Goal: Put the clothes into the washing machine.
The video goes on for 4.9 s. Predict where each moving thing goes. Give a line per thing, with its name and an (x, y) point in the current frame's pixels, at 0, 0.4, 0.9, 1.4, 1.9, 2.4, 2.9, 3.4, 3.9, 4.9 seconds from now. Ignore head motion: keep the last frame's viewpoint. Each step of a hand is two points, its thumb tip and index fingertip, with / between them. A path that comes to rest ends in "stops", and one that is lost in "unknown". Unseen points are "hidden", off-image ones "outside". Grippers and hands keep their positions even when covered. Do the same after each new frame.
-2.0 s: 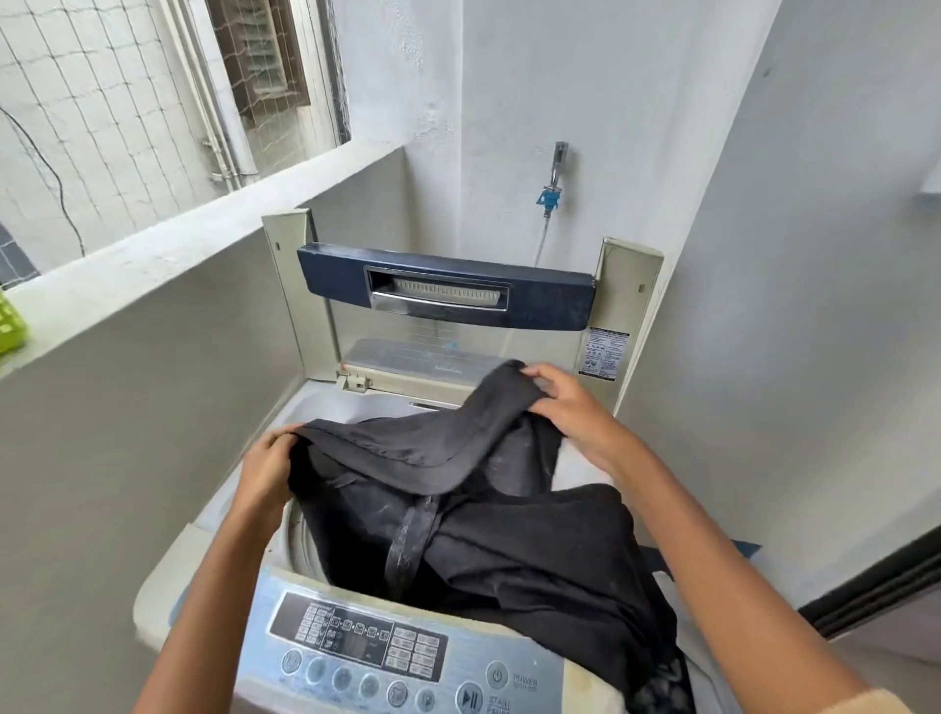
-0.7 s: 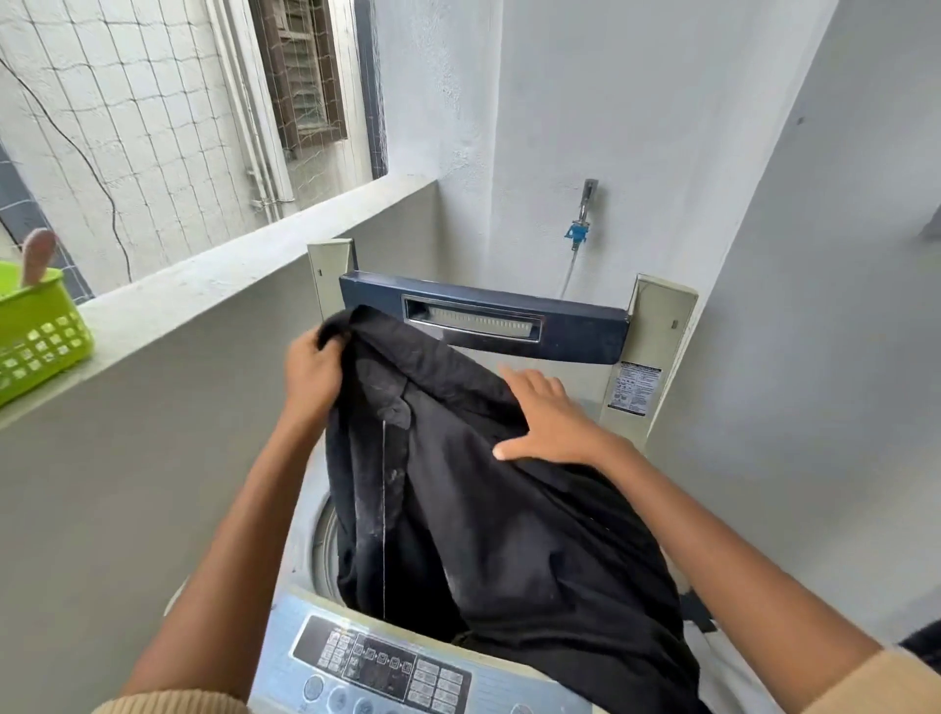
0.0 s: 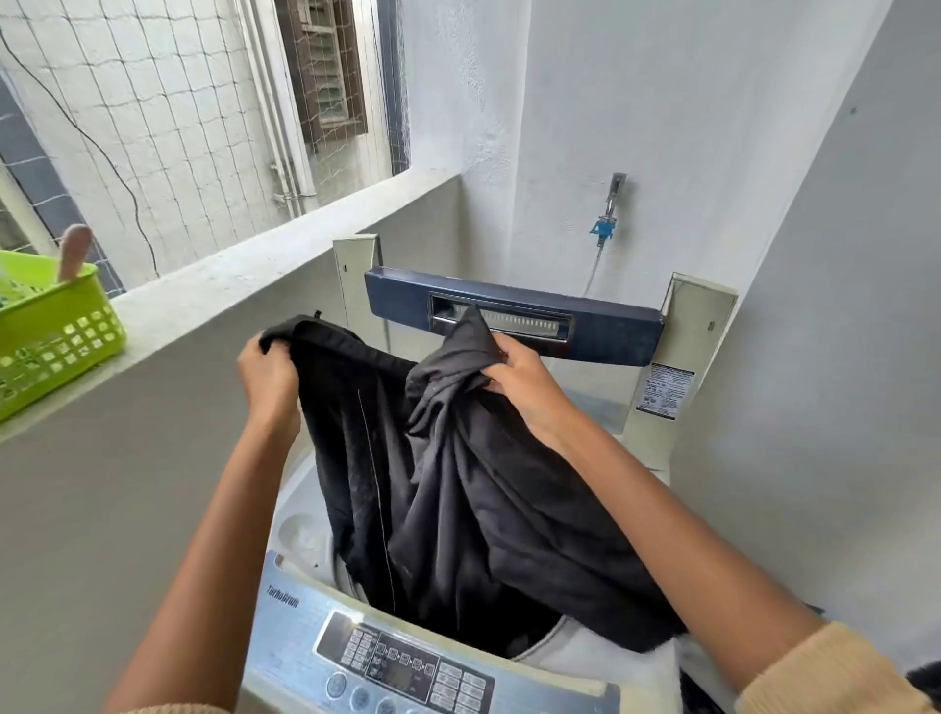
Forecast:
black shirt: (463, 493) (436, 497) (448, 481) (471, 419) (500, 382) (466, 536) (482, 546) stops
left hand: (281, 347)/(297, 322) (295, 326)/(314, 296) (368, 305)/(389, 300) (331, 254)/(337, 286) (441, 131)/(470, 147) (451, 440)/(441, 448) (527, 519)/(529, 523) (809, 584)/(787, 588) outside outside
right hand: (475, 369)/(459, 339) (551, 490)/(554, 473) (513, 362)/(504, 351) (628, 143)/(611, 154) (572, 134)/(582, 158) (515, 483)/(508, 460) (557, 529)/(548, 526) (796, 577)/(791, 570) outside outside

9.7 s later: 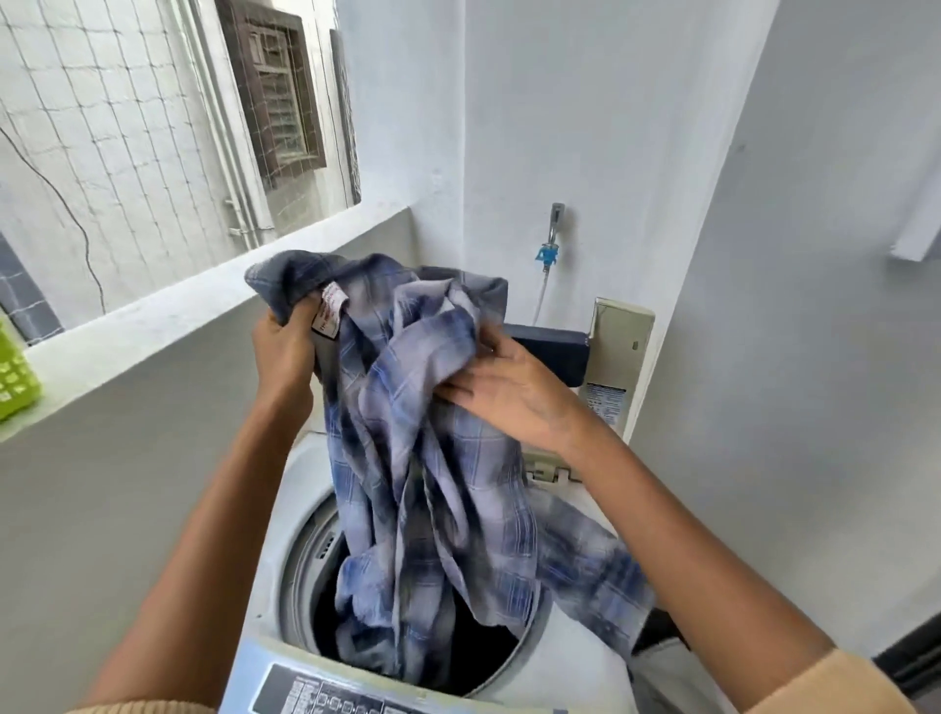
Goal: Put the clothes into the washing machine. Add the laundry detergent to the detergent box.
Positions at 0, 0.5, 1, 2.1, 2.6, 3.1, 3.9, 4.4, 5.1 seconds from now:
blue plaid shirt: (426, 456) (398, 523) (391, 490) (421, 455) (433, 498) (425, 585) (445, 596) (433, 593) (431, 591)
left hand: (311, 294)/(321, 298) (319, 315)/(331, 307) (368, 318)/(377, 299) (276, 296)/(298, 318) (364, 345)/(386, 343) (399, 605)/(408, 571) (406, 624)/(416, 610) (410, 585)/(409, 592) (365, 488)/(373, 500)
right hand: (458, 370)/(447, 327) (565, 606)/(560, 573) (418, 399)/(426, 329) (550, 290)/(540, 317) (498, 347)/(486, 346) (521, 568)/(521, 558) (432, 637)/(435, 597) (441, 590)/(452, 570) (454, 506)/(447, 504)

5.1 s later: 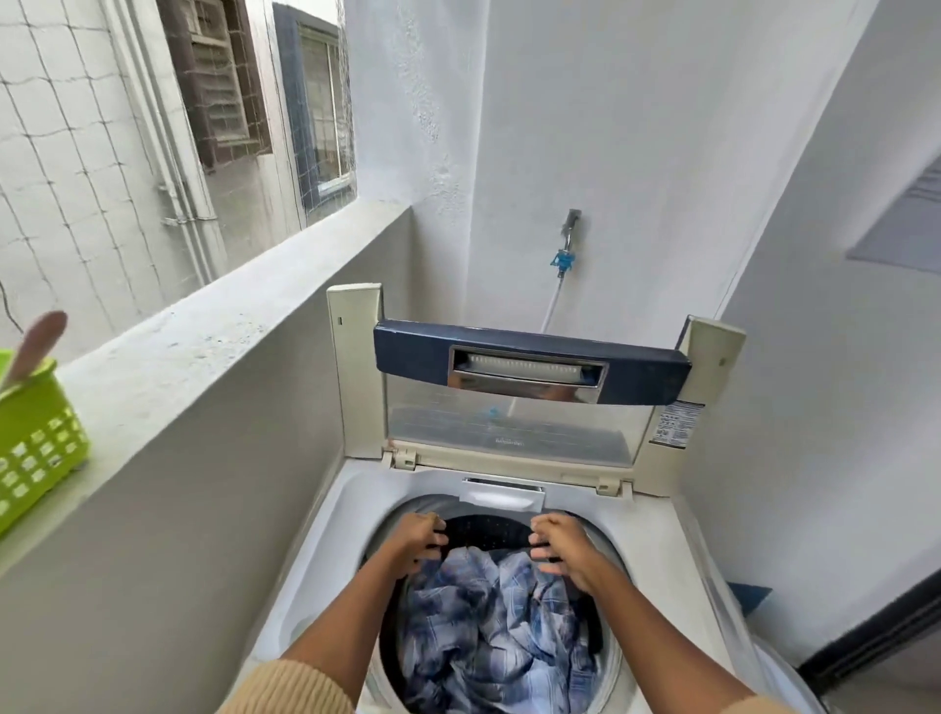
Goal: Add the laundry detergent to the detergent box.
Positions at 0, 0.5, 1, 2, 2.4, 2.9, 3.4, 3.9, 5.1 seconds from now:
pink plastic spoon: (34, 349) (34, 349) (34, 349) (34, 349) (34, 349) (34, 349) outside (39, 244) outside
left hand: (437, 520)/(445, 532) (459, 471)/(452, 494) (466, 482)/(467, 496) (448, 509)/(447, 509) (421, 502)/(430, 488) (12, 454)/(51, 424) outside outside outside
right hand: (536, 531)/(529, 530) (551, 498)/(544, 509) (542, 494)/(538, 502) (552, 526)/(551, 519) (524, 500)/(518, 499) (295, 432)/(280, 430) outside/(2, 363) (126, 180)/(86, 204) outside

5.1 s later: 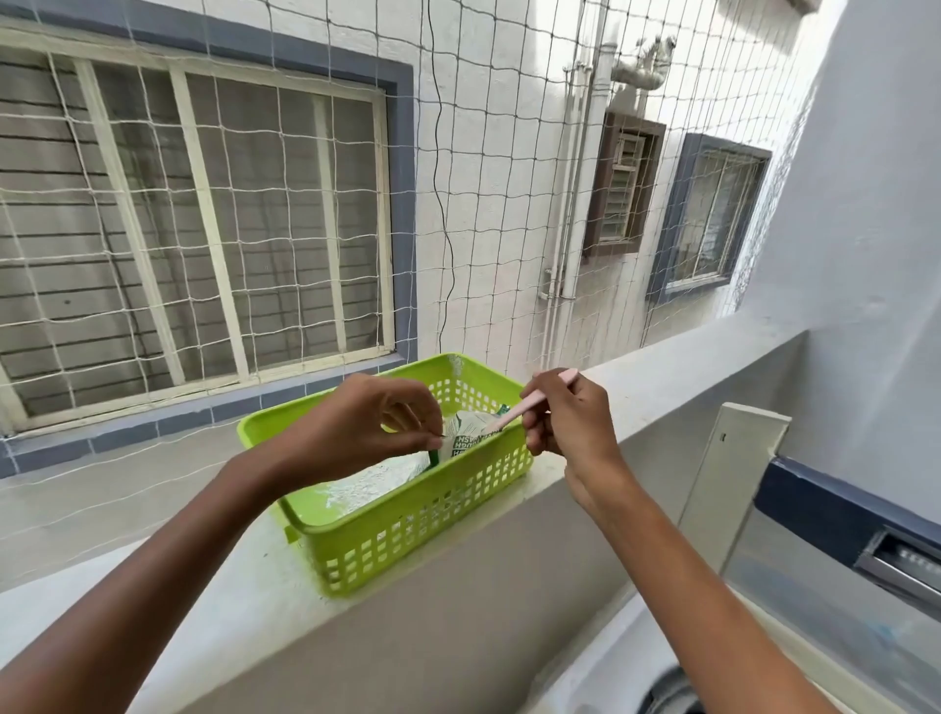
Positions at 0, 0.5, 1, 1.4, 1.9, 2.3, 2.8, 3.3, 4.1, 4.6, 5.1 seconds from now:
pink plastic spoon: (522, 406) (541, 390) (545, 386) (567, 395) (785, 499) outside outside outside (861, 608) (587, 378) (512, 379)
left hand: (443, 444)/(441, 435) (447, 433)/(438, 425) (446, 436)/(437, 423) (456, 430)/(446, 418) (645, 504)/(661, 504) (749, 694)/(772, 708) outside outside (669, 545)/(696, 539) (457, 445)/(441, 419) (455, 433)/(448, 434)
right hand: (537, 383)/(526, 396) (572, 346)/(561, 373) (582, 330)/(571, 368) (634, 350)/(613, 380) (895, 480)/(867, 500) outside outside outside outside/(926, 617) (670, 329)/(636, 358) (514, 328)/(510, 367)

